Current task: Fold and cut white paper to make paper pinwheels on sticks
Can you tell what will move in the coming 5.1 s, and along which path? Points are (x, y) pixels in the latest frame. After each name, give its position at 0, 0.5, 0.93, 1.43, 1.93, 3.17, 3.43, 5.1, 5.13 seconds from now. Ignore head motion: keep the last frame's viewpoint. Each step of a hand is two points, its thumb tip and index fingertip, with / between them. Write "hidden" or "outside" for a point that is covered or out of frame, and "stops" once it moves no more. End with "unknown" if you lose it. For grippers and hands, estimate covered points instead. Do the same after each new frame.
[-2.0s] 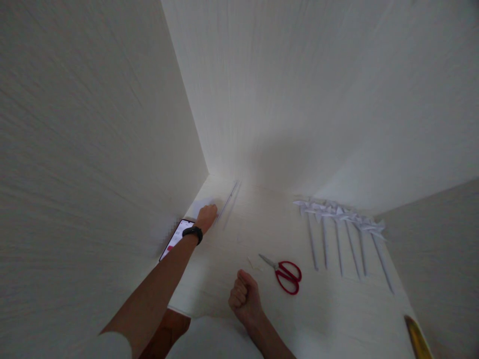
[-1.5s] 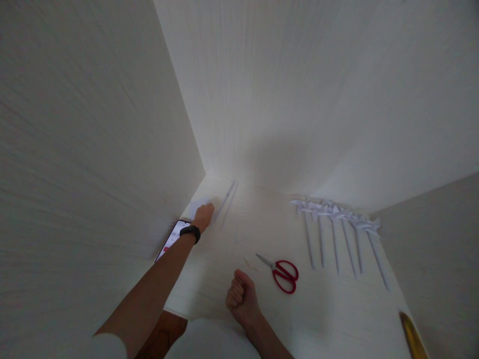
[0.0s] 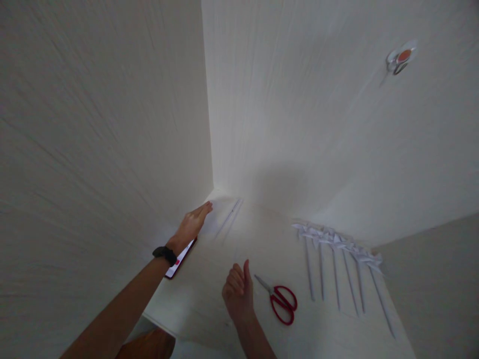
white square sheet of paper: (216, 215) (236, 224) (241, 230) (244, 251) (246, 254) (201, 248) (193, 260) (226, 251) (229, 251)
left hand: (206, 214)/(213, 210) (224, 241)/(234, 230) (234, 255)/(243, 245) (248, 283)/(250, 266) (247, 280)/(254, 267) (180, 260)/(186, 248) (174, 260)/(181, 253) (206, 276)/(213, 274) (208, 276)/(215, 274)
right hand: (245, 259)/(239, 277) (252, 223)/(231, 219) unknown

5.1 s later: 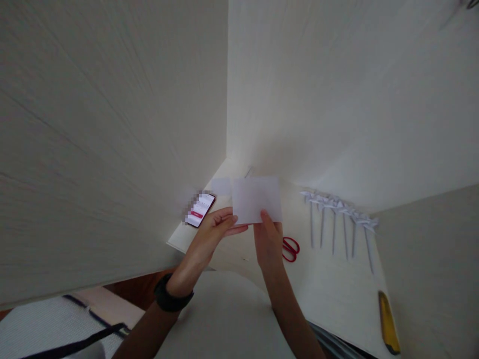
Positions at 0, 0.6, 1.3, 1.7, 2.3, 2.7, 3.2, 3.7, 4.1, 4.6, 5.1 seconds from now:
white square sheet of paper: (257, 200) (264, 204) (262, 204) (255, 209) (254, 212) (258, 209) (255, 210) (255, 212) (255, 213) (254, 212) (250, 209)
left hand: (242, 216)/(246, 216) (247, 218)/(250, 216) (244, 214)/(244, 213) (243, 214)/(245, 212) (239, 212)/(243, 210) (248, 222)/(251, 221) (247, 222)/(249, 221) (247, 228)/(249, 224) (245, 222)/(245, 222) (246, 222)/(245, 224) (242, 218)/(239, 220)
right hand: (262, 210)/(266, 202) (264, 211)/(267, 206) (268, 211)/(275, 200) (266, 217)/(260, 206) (266, 219)/(255, 216) (270, 217)/(259, 214) (270, 220)/(255, 221) (270, 220)/(255, 223) (270, 222)/(255, 225) (269, 222)/(254, 224) (274, 228)/(273, 194)

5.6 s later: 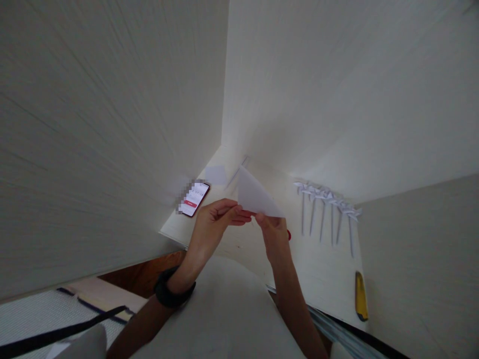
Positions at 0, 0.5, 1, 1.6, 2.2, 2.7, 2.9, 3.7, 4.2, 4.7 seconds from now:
white square sheet of paper: (254, 197) (262, 197) (266, 197) (263, 197) (262, 197) (261, 197) (262, 198) (259, 194) (260, 195) (251, 199)
left hand: (245, 205)/(245, 208) (251, 208)/(250, 210) (253, 210)/(248, 212) (252, 210)/(247, 212) (251, 208)/(245, 211) (250, 208)/(245, 211) (249, 207)/(245, 211) (246, 206)/(242, 209) (247, 207)/(243, 210) (241, 211)/(237, 214)
right hand: (255, 213)/(255, 198) (253, 205)/(257, 200) (256, 204)/(259, 201) (252, 206)/(256, 197) (253, 207)/(253, 200) (252, 207)/(253, 200) (251, 207)/(252, 201) (255, 205)/(256, 206) (279, 206)/(278, 207) (274, 208)/(274, 202)

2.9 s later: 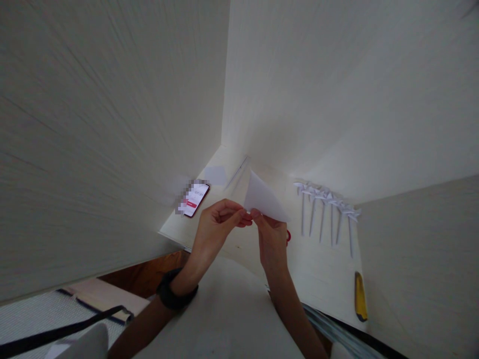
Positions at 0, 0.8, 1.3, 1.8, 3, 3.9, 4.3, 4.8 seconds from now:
white square sheet of paper: (262, 199) (259, 196) (260, 196) (251, 200) (258, 216) (253, 220) (250, 216) (252, 211)
left hand: (249, 209)/(245, 212) (246, 207)/(242, 210) (247, 208)/(243, 211) (241, 212)/(237, 215) (239, 219)/(240, 224) (236, 215)/(230, 222) (234, 209)/(228, 213) (239, 201)/(233, 204)
right hand: (251, 209)/(252, 203) (256, 207)/(256, 208) (280, 207)/(278, 208) (274, 209)/(274, 203) (262, 206)/(262, 203) (260, 210)/(264, 210) (259, 210)/(262, 212) (266, 201)/(264, 206)

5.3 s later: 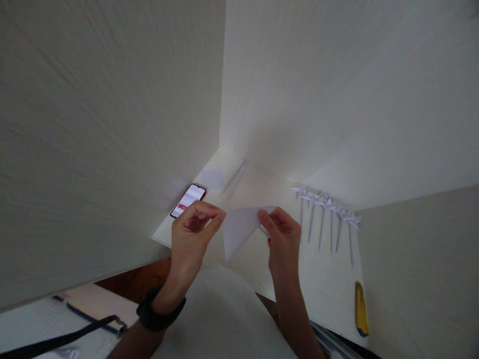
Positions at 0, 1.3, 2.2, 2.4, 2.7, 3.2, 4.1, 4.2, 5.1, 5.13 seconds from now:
white square sheet of paper: (241, 225) (236, 234) (245, 230) (237, 233) (242, 240) (242, 228) (241, 232) (241, 233) (241, 240) (240, 241)
left hand: (224, 212)/(218, 216) (218, 221)/(211, 225) (221, 224)/(225, 228) (207, 223)/(217, 227) (206, 233)/(220, 235) (217, 228)/(221, 229) (219, 231)/(211, 227) (220, 231)/(212, 227) (223, 233)/(213, 233) (223, 233)/(214, 232)
right hand: (259, 211)/(259, 220) (265, 217)/(257, 229) (257, 225)/(256, 224) (260, 225)/(251, 231) (253, 237)/(239, 265) (247, 237)/(255, 252) (242, 245)/(243, 252) (241, 247)/(238, 240) (255, 224)/(258, 231) (257, 223)/(259, 230)

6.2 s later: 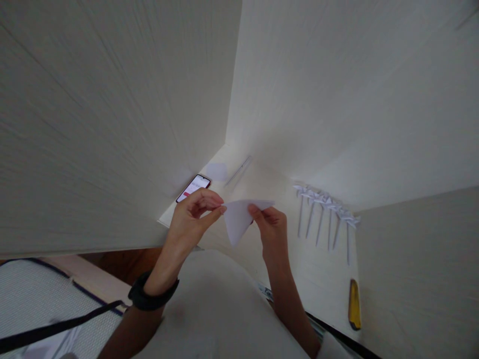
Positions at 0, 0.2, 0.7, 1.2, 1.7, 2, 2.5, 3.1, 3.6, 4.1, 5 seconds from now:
white square sheet of paper: (242, 216) (240, 214) (240, 214) (243, 217) (240, 219) (239, 213) (238, 209) (232, 201) (233, 217) (232, 198) (218, 185)
left hand: (229, 206)/(221, 205) (227, 205)/(219, 205) (227, 205)/(219, 204) (228, 210)/(221, 207) (226, 205)/(218, 205) (223, 202)/(214, 202) (219, 199)/(212, 201) (216, 198)/(209, 197) (223, 204)/(215, 194) (239, 209)/(241, 209) (232, 201)/(222, 207)
right hand: (248, 206)/(245, 216) (251, 205)/(250, 221) (257, 201)/(255, 219) (265, 199)/(261, 216) (244, 209)/(244, 224) (242, 212)/(242, 225) (236, 216)/(236, 228) (229, 222)/(231, 224) (244, 207)/(249, 213) (248, 196)/(249, 201) (247, 205)/(244, 209)

